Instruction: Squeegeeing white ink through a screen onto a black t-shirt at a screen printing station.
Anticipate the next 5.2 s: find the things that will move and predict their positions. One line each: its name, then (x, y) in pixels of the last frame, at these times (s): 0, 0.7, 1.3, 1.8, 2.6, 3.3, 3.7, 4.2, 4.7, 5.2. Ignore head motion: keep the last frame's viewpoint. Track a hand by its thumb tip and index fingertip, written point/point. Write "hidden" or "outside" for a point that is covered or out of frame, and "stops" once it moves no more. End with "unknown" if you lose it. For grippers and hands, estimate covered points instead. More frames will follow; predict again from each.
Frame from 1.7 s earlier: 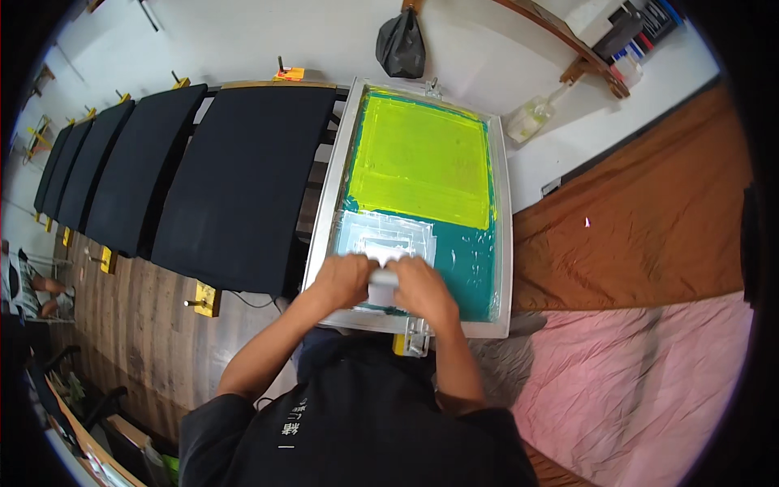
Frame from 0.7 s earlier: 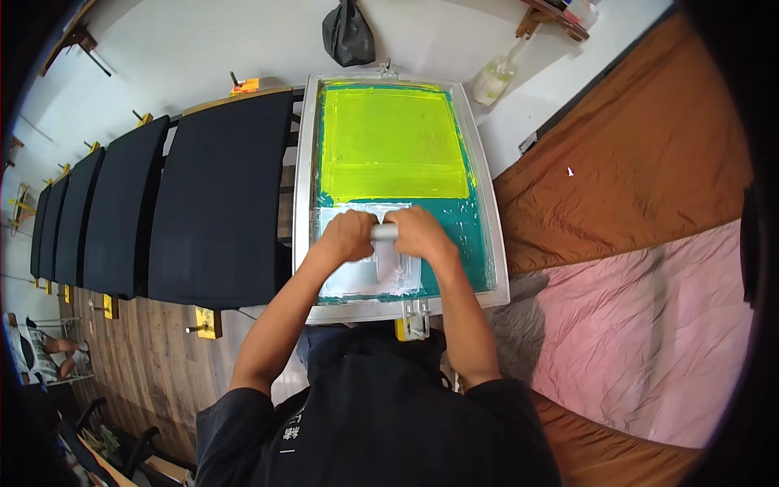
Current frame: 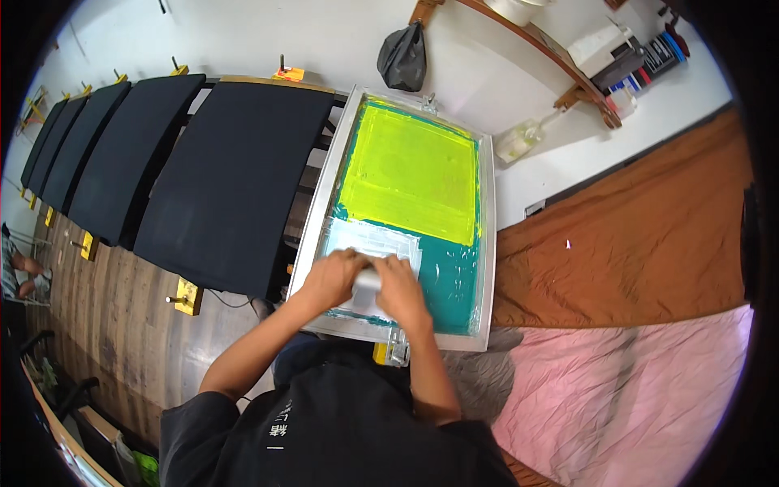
squeegee with silver handle: (368, 278) (381, 291) (399, 273) (417, 257) (402, 283) (396, 290) (397, 257) (385, 308) (392, 320) (401, 281)
left hand: (346, 280)/(365, 265) (357, 294)/(372, 280) (382, 276)/(398, 265) (403, 264)/(415, 252) (383, 284)/(402, 271) (377, 290)/(396, 276) (377, 263)/(391, 253) (360, 311)/(379, 295) (372, 318)/(391, 301) (383, 284)/(402, 272)
right hand: (386, 287)/(378, 269) (396, 303)/(388, 279) (414, 280)/(407, 269) (432, 269)/(427, 262) (418, 288)/(411, 275) (416, 295)/(406, 277) (415, 270)/(405, 256) (404, 316)/(392, 296) (410, 325)/(402, 301) (419, 289)/(412, 271)

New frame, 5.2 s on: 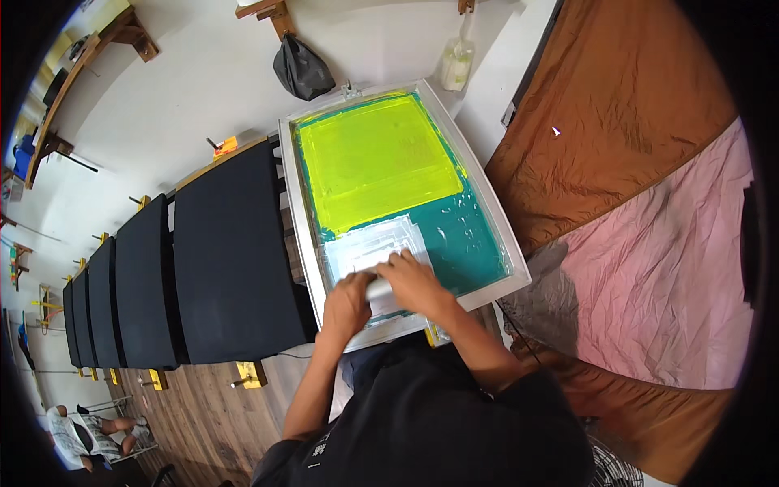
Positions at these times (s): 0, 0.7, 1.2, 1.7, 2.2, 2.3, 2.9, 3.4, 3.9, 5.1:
squeegee with silver handle: (377, 287) (382, 292) (361, 259) (362, 271) (372, 310) (370, 303) (362, 331) (358, 357) (332, 319) (353, 320)
left hand: (362, 299)/(373, 279) (365, 301)/(374, 282) (345, 273)/(351, 260) (343, 280)/(353, 267) (352, 316)/(361, 296) (349, 313)/(359, 296) (346, 342)/(351, 321) (341, 366)/(342, 347) (319, 331)/(318, 321) (334, 335)/(336, 324)
right hand: (399, 284)/(384, 271) (401, 285)/(385, 275) (385, 262)/(372, 256) (382, 270)/(367, 262) (393, 306)/(374, 291) (391, 299)/(375, 290) (383, 330)/(360, 314) (378, 358)/(354, 339) (349, 327)/(331, 312) (370, 327)/(355, 316)

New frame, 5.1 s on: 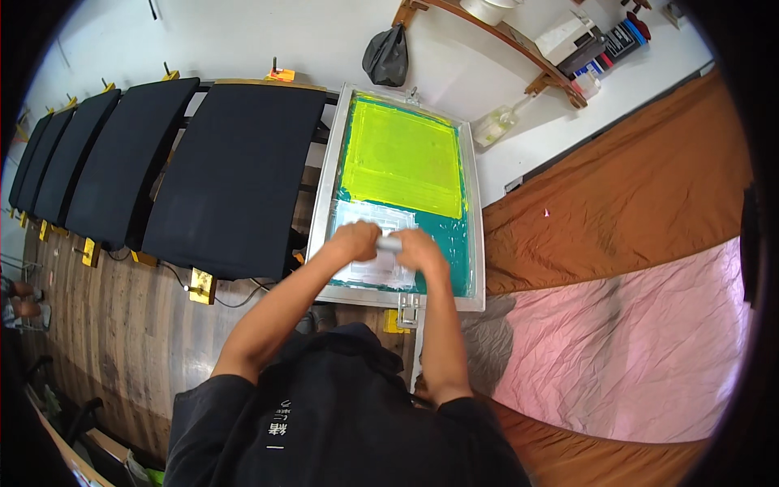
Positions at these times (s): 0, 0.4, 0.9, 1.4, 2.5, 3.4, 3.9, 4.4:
squeegee with silver handle: (388, 243) (390, 203) (386, 228) (381, 264) (388, 306) (372, 299) stops
left hand: (367, 250)/(370, 242) (373, 207)/(373, 202) (367, 232)/(370, 224) (361, 269)/(369, 259) (366, 303)/(373, 295) (353, 309)/(363, 292) (348, 311)/(358, 294) (346, 306)/(357, 290)
right hand: (401, 254)/(389, 243) (403, 216)/(392, 205) (401, 240)/(388, 227) (398, 277)/(383, 260) (401, 319)/(407, 290) (411, 327)/(397, 336) (405, 328)/(398, 338) (403, 326)/(401, 337)

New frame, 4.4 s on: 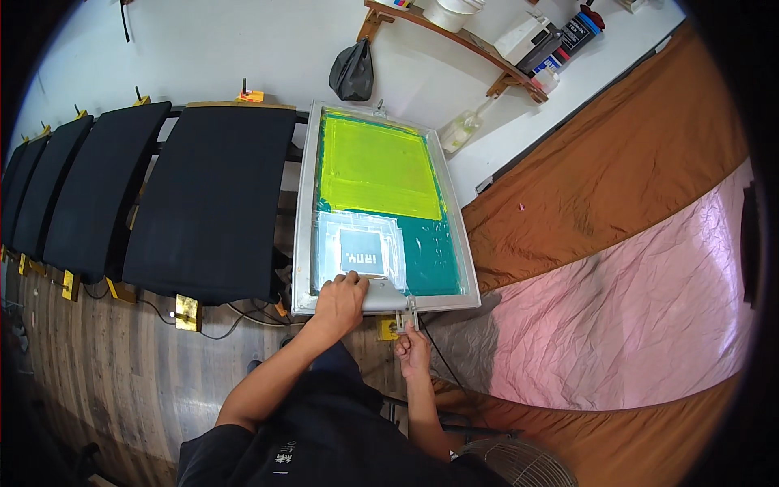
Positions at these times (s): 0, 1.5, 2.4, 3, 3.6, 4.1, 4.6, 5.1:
squeegee with silver handle: (375, 292) (379, 287) (376, 282) (376, 279) (372, 283) (372, 284) (404, 273) (409, 231)
left hand: (351, 306)/(361, 287) (358, 297)/(365, 282) (356, 291)/(361, 276) (354, 289)/(361, 272) (350, 295)/(357, 276) (351, 294)/(357, 277) (382, 280)/(391, 269) (408, 246)/(405, 232)
right hand: (409, 321)/(408, 333) (412, 317)/(411, 330) (409, 316)/(409, 329) (408, 314)/(409, 329) (405, 316)/(407, 330) (409, 320)/(401, 332) (417, 293)/(424, 267) (428, 244)/(422, 237)

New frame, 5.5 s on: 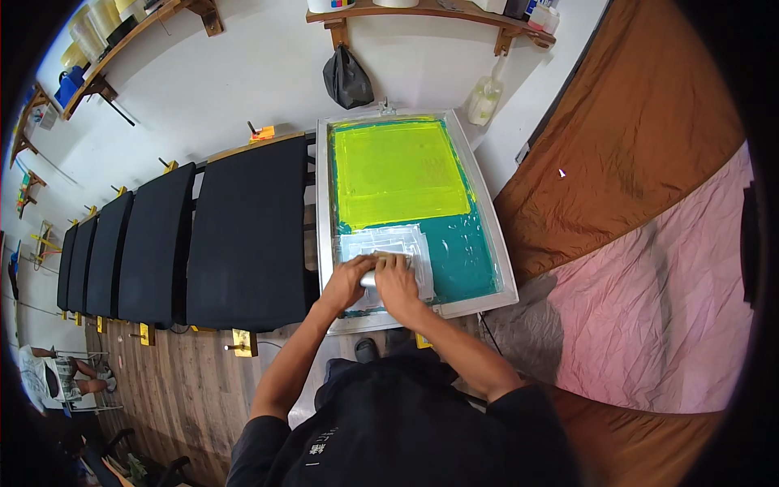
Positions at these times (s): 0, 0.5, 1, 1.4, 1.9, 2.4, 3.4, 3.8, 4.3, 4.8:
squeegee with silver handle: (369, 278) (353, 253) (348, 254) (355, 286) (367, 255) (360, 268) (377, 260) (380, 244) (378, 227) (378, 266)
left hand: (362, 282)/(377, 261) (340, 258)/(352, 247) (332, 261)/(343, 252) (337, 293)/(347, 281) (351, 261)/(363, 243) (344, 276)/(357, 256) (366, 272)/(371, 251) (360, 249)/(371, 238) (361, 235)/(367, 228) (356, 273)/(368, 263)
right hand: (387, 274)/(386, 262) (373, 257)/(366, 250) (369, 258)/(361, 252) (375, 286)/(365, 281) (379, 257)/(373, 247) (373, 274)/(368, 258) (395, 272)/(380, 251) (396, 246)/(382, 236) (394, 233)/(386, 226) (392, 275)/(385, 267)

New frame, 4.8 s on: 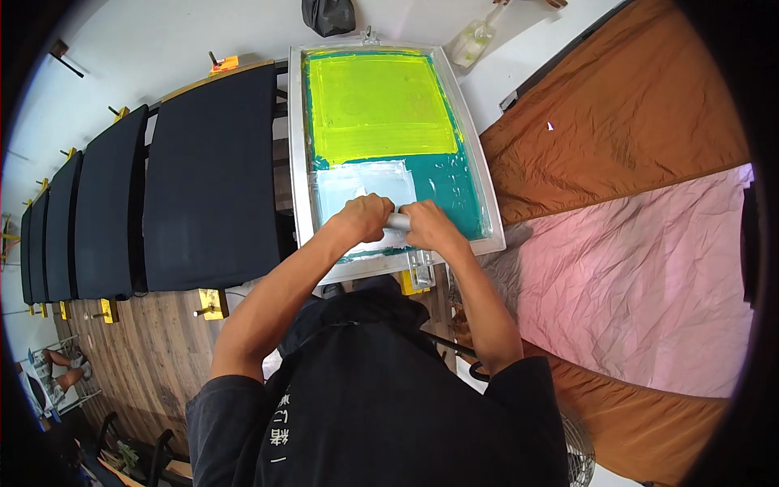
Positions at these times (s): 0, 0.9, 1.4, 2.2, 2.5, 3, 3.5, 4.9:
squeegee with silver handle: (397, 220) (368, 187) (385, 232) (387, 229) (375, 196) (390, 192) (405, 240) (386, 243)
left hand: (372, 228)/(383, 216) (350, 198)/(356, 187) (364, 237)/(377, 219) (363, 235)/(376, 217) (359, 207)/(366, 192) (372, 203)/(380, 191) (385, 244)/(393, 228) (365, 251)/(374, 236)
right hand: (414, 231)/(405, 221) (388, 196)/(377, 187) (406, 231)/(389, 218) (409, 229)/(393, 217) (395, 194)/(380, 186) (408, 197)/(395, 189) (419, 235)/(406, 224) (405, 246)/(391, 233)

